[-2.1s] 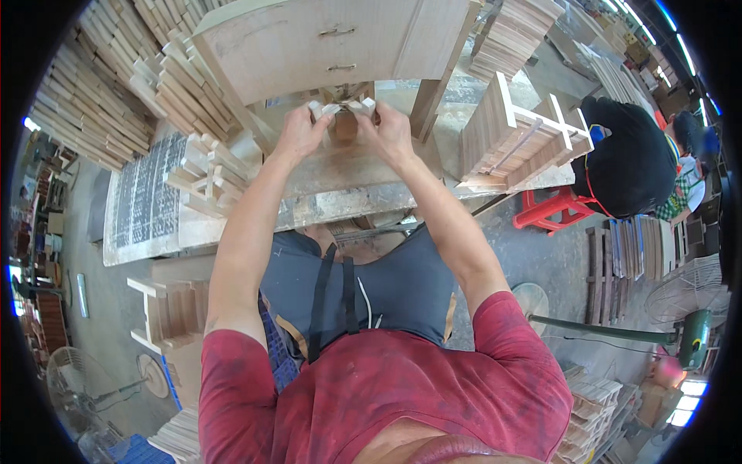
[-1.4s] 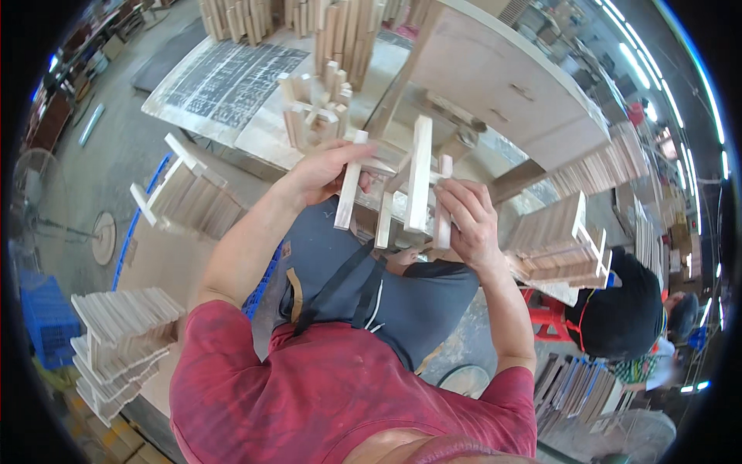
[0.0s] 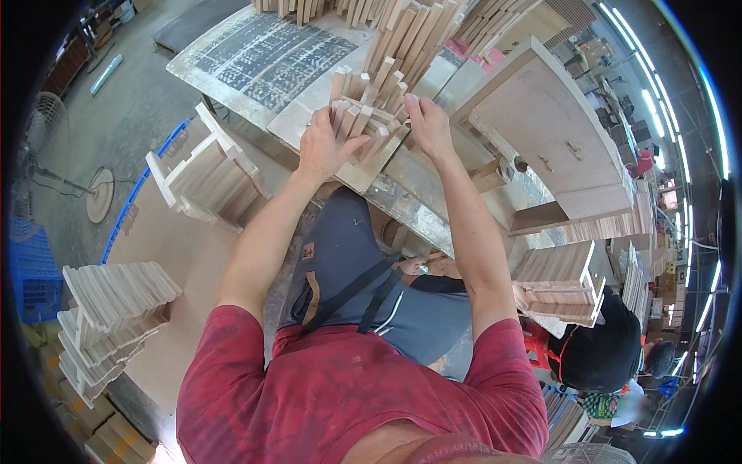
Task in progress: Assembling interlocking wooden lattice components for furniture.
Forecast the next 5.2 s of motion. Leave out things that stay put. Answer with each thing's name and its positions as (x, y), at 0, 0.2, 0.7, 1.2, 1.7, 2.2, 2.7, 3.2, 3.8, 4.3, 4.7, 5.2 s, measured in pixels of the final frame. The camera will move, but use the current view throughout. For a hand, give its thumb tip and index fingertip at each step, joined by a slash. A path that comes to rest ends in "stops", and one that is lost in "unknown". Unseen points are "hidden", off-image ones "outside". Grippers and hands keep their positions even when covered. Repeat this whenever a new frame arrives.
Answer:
H-shaped wooden piece: (589, 285) (589, 285) (589, 285) (577, 278) (538, 257) (461, 220) (460, 255) (465, 259) (448, 213) (476, 204) (500, 188) (503, 175)
H-shaped wooden piece: (187, 162) (187, 162) (187, 162) (187, 162) (187, 162) (208, 176) (449, 271) (439, 250) (434, 209) (459, 195) (488, 176) (486, 163)
left hand: (363, 139)/(330, 108) (362, 136)/(329, 108) (330, 139)/(306, 108) (211, 135)/(162, 106) (173, 161)/(157, 154) (223, 176)/(208, 136) (438, 282)/(446, 267) (439, 260)/(430, 259) (442, 212)/(437, 219) (450, 209)/(449, 198) (482, 188)/(469, 177) (485, 168)/(476, 160)
right hand: (406, 96)/(412, 111) (406, 97)/(406, 110) (498, 263)/(509, 251) (575, 293)/(583, 285) (513, 284)/(524, 275) (456, 243)/(441, 241) (450, 290)/(452, 271) (462, 280)/(457, 265) (463, 232)/(442, 230) (464, 228)/(477, 227) (491, 204)/(497, 213) (497, 189)/(498, 200)

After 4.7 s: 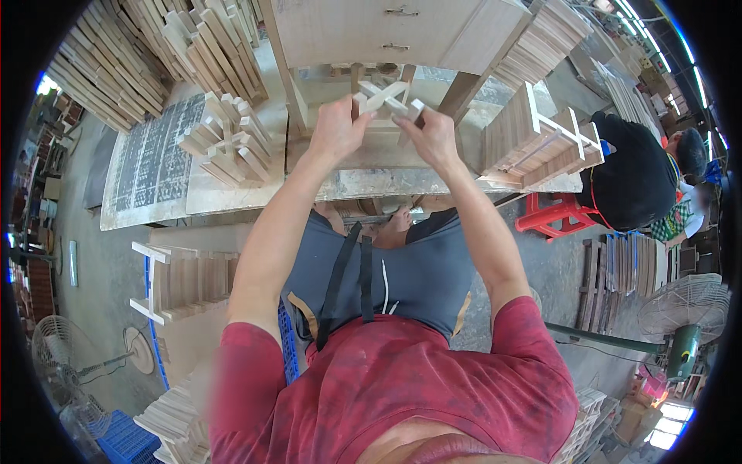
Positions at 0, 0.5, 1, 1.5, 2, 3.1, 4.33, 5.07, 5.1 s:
H-shaped wooden piece: (388, 101) (392, 84) (379, 88) (360, 133) (301, 132) (210, 101) (225, 120) stops
H-shaped wooden piece: (381, 97) (378, 85) (367, 88) (355, 130) (318, 125) (227, 89) (242, 109) stops
left hand: (373, 114)/(355, 115) (370, 93)/(359, 93) (360, 96)/(348, 92) (332, 150)/(328, 149) (236, 164)/(222, 165) (250, 167)/(215, 158) stops
right hand: (395, 120)/(413, 123) (396, 102)/(409, 109) (386, 102)/(397, 104) (440, 156)/(419, 130) (357, 140)/(354, 120) (245, 78)/(248, 79) (258, 98)/(271, 94) (251, 88)/(275, 89) (252, 88)/(275, 87)

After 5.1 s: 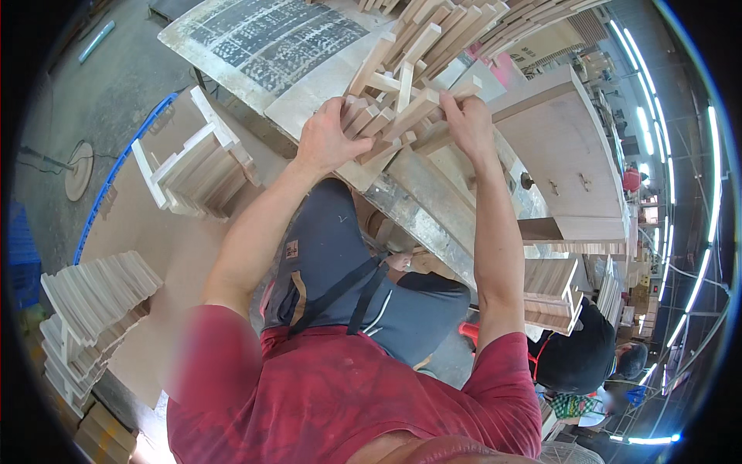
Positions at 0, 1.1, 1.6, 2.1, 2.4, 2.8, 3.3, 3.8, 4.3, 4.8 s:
H-shaped wooden piece: (401, 87) (401, 92) (403, 93) (400, 91) (383, 80) (393, 84) (392, 83) (370, 76) (376, 75) (389, 83)
H-shaped wooden piece: (406, 87) (405, 92) (407, 93) (401, 91) (383, 84) (392, 89) (391, 89) (362, 80) (372, 81) (387, 88)
left hand: (368, 139)/(345, 103) (363, 43)/(391, 67) (370, 47)/(392, 63) (390, 178)/(353, 126) (356, 148)/(328, 117) (359, 148)/(341, 130) (387, 149)/(335, 116) (375, 136)/(324, 105) (390, 127)/(327, 106) (384, 131)/(327, 108)
right hand: (441, 93)/(447, 107) (445, 98)/(444, 116) (445, 96)/(447, 115) (438, 94)/(439, 110) (401, 98)/(402, 109) (398, 102)/(408, 115) (400, 105)/(402, 128) (398, 147)/(406, 131) (376, 140)/(396, 129) (421, 104)/(430, 82)

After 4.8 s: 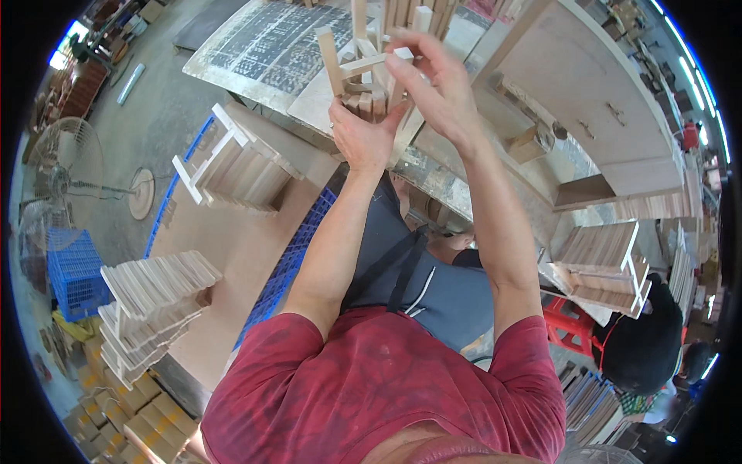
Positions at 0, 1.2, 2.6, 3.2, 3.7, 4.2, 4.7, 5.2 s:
H-shaped wooden piece: (371, 58) (371, 66) (365, 80) (373, 78) (375, 79) hidden hidden hidden
H-shaped wooden piece: (371, 63) (374, 71) (370, 86) (382, 82) (385, 85) (381, 85) (379, 91) (369, 99)
left hand: (397, 106)/(338, 97) (343, 37)/(365, 54) (345, 59)/(351, 45) (398, 131)/(378, 90) (381, 129)/(369, 108) (361, 141)/(322, 106) (394, 130)/(344, 106) (375, 141)/(333, 111)
right hand: (395, 66)/(404, 45) (395, 79)/(399, 76) (410, 99)/(418, 85) (419, 70)/(426, 49) (418, 65)/(418, 47) (430, 114)/(436, 92) (398, 132)/(404, 120) (418, 157)/(424, 147)

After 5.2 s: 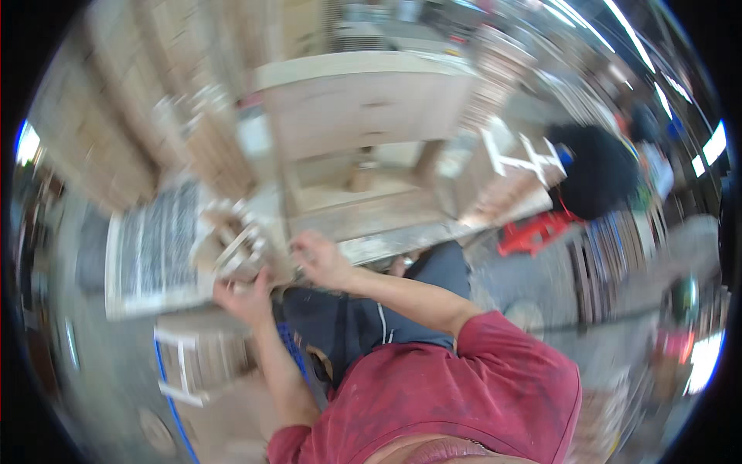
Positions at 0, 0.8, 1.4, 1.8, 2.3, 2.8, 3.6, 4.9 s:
bundle of nested wooden cross lattices: (234, 246) (228, 242) (210, 260) (140, 293) (58, 198) (80, 121) (161, 76) (161, 88)
left hand: (265, 267)/(223, 270) (252, 266)/(218, 263) (218, 288)/(204, 285) (161, 316)/(147, 316) (90, 182)/(57, 220) (105, 120)/(75, 137) (137, 86)/(136, 74) (159, 113)/(144, 103)
right hand: (298, 255)/(296, 245) (318, 285)/(318, 276) (312, 278)/(313, 272) (282, 282)/(278, 269) (210, 179)/(244, 130) (203, 156)/(237, 113) (204, 163)/(229, 123) (202, 161)/(230, 118)

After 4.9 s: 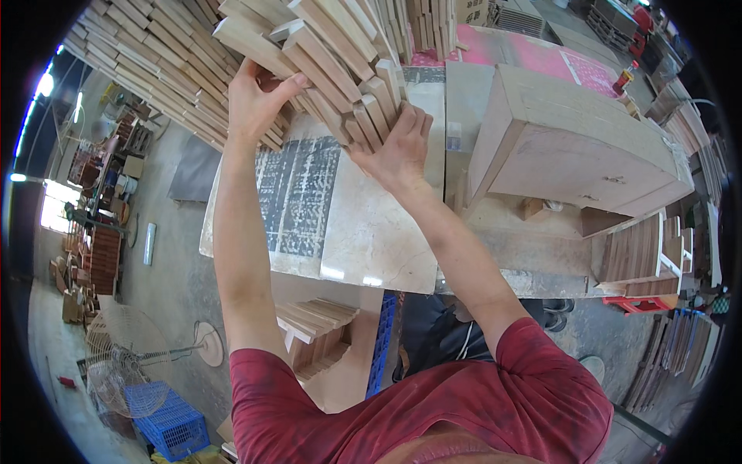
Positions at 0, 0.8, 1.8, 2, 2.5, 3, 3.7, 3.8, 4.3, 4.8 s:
bundle of nested wooden cross lattices: (311, 46) (313, 43) (297, 46) (309, 63) (309, 63) (309, 63) (309, 63) (309, 63) (293, 60) (294, 61)
left hand: (306, 78)/(280, 58) (299, 84)/(287, 61) (276, 97)/(273, 70) (302, 118)/(270, 96) (360, 139)/(318, 108) (348, 153)/(313, 121) (305, 144)/(297, 120) (321, 144)/(257, 127) (346, 80)/(224, 55) (341, 84)/(249, 65)
right hand: (359, 143)/(405, 101) (353, 145)/(399, 105) (345, 146)/(389, 103) (358, 142)/(404, 104) (343, 188)/(371, 143) (376, 152)/(403, 108) (350, 182)/(382, 130) (356, 178)/(386, 131) (363, 174)/(384, 130) (353, 127)/(374, 89)

